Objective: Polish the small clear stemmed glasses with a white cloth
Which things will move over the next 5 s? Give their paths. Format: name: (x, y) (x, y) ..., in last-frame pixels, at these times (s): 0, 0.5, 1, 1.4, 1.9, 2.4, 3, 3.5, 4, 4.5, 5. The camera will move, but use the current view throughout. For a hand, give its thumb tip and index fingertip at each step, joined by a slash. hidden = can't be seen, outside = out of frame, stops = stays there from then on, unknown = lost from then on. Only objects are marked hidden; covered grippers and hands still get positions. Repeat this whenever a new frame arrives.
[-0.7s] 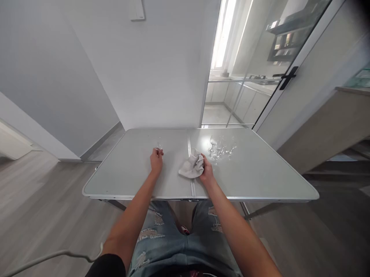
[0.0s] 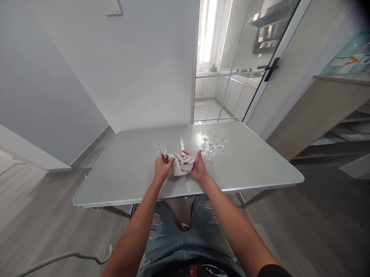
white cloth: (182, 164) (174, 158) (175, 160) (176, 161) (179, 161) (184, 161) (185, 172) (181, 166) (181, 174) (182, 173) (195, 151)
small clear stemmed glass: (162, 152) (147, 146) (149, 148) (152, 149) (154, 149) (161, 150) (172, 157) (172, 156) (172, 158) (171, 154) (176, 161)
left hand: (174, 158)/(166, 160) (162, 154)/(153, 157) (162, 155)/(155, 158) (161, 156)/(160, 154) (163, 156)/(161, 157) (171, 161)/(169, 162) (182, 169)/(180, 171) (175, 166)/(172, 170) (179, 167)/(173, 171) (178, 163)/(174, 167) (175, 167)/(175, 162)
right hand: (197, 150)/(184, 153) (188, 159)/(186, 155) (187, 158)/(190, 146) (184, 166)/(185, 155) (192, 156)/(192, 156) (193, 154)/(191, 154) (192, 161)/(190, 158) (182, 170)/(179, 159) (187, 160)/(185, 161) (183, 166)/(182, 164) (188, 155)/(187, 155)

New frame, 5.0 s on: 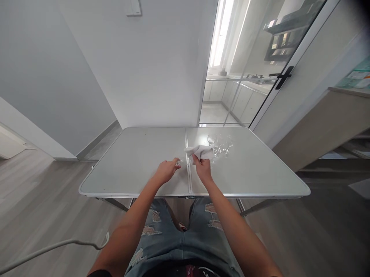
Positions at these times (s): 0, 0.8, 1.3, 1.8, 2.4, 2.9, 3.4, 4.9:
white cloth: (201, 152) (197, 157) (194, 159) (197, 158) (194, 158) (194, 158) (196, 157) (194, 176)
small clear stemmed glass: (181, 161) (179, 159) (180, 162) (184, 164) (182, 165) (183, 165) (183, 165) (186, 173)
left hand: (179, 166)/(179, 162) (176, 161)/(169, 153) (176, 164)/(174, 161) (180, 166)/(178, 164) (181, 168)/(179, 167) (181, 169)/(179, 168) (180, 169)/(178, 168) (181, 175)/(180, 175)
right hand: (193, 156)/(192, 156) (188, 161)/(189, 157) (191, 159)/(190, 158) (192, 156)/(192, 158) (191, 159)/(189, 157) (191, 159)/(189, 158) (191, 159)/(191, 160) (195, 185)/(195, 188)

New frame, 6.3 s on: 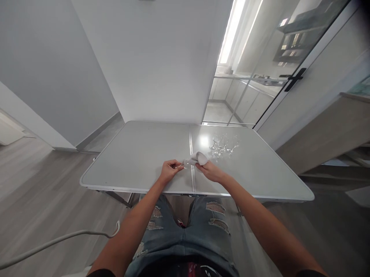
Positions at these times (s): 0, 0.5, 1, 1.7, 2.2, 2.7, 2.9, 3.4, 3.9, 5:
white cloth: (199, 159) (202, 158) (203, 159) (203, 158) (198, 157) (199, 155) (203, 158) (204, 161) (187, 167) (198, 167)
right hand: (195, 164)/(193, 164) (197, 161)/(195, 164) (199, 162)/(196, 164) (199, 158)/(196, 160) (194, 162)/(196, 165) (194, 161)/(195, 164) (197, 160)/(196, 160) (197, 164)/(195, 160) (187, 173)/(181, 165) (198, 165)/(189, 165)

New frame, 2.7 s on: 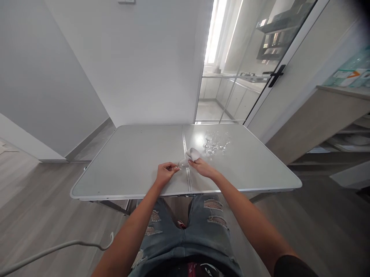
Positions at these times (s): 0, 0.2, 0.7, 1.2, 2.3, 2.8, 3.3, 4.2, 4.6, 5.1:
white cloth: (193, 155) (196, 157) (198, 161) (181, 168) (192, 167) (178, 167) (179, 162) (181, 166) (196, 155) (181, 161)
small clear stemmed glass: (183, 165) (184, 166) (184, 164) (180, 167) (183, 164) hidden hidden (181, 160) (185, 157) (182, 162)
right hand: (188, 161)/(189, 164) (190, 161)/(190, 161) (191, 165)/(189, 160) (182, 174)/(175, 167) (191, 165)/(184, 166) (182, 173)/(172, 167) (180, 160)/(182, 163) (187, 160)/(179, 159) (187, 161)/(188, 160) (182, 160)/(180, 159)

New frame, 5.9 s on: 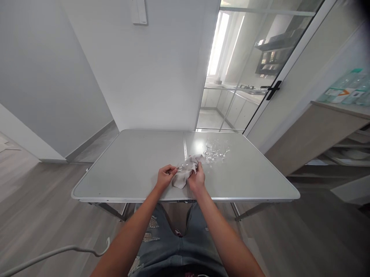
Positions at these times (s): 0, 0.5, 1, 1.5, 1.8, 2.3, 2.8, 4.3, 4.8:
white cloth: (187, 172) (177, 179) (181, 174) (185, 171) (183, 172) (185, 172) (181, 176) (187, 163) (187, 165)
right hand: (200, 161)/(192, 160) (181, 169)/(179, 168) (185, 171)/(183, 167) (184, 167)/(184, 166) (184, 167)/(183, 165) (185, 168)/(183, 166) (181, 169)/(181, 166) (186, 166)/(186, 163) (197, 166)/(192, 159)

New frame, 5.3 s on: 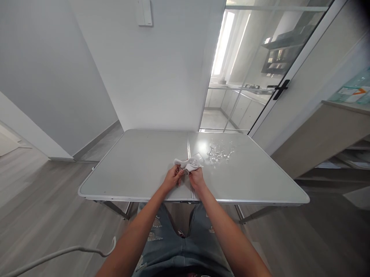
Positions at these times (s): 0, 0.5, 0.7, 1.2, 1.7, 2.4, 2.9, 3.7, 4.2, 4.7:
white cloth: (188, 165) (194, 164) (191, 164) (192, 169) (188, 165) (187, 163) (190, 164) (182, 175) (181, 178) (180, 179)
small clear stemmed glass: (191, 164) (191, 162) (191, 162) (192, 168) (191, 163) (187, 165) (175, 164) (164, 166) stops
left hand: (183, 170)/(183, 171) (183, 170)/(183, 169) (184, 171)/(184, 169) (182, 169)/(183, 177) (182, 170)/(181, 169) (185, 173)/(185, 168) (181, 168)/(180, 168) (175, 165)/(173, 165) stops
right hand: (186, 168)/(189, 165) (194, 165)/(195, 159) (187, 168)/(190, 159) (199, 168)/(197, 159) (185, 167)/(185, 167) (187, 166)/(188, 164) (186, 165)/(185, 164) (174, 174)/(173, 169) (173, 175)/(172, 169) (171, 176)/(171, 170)

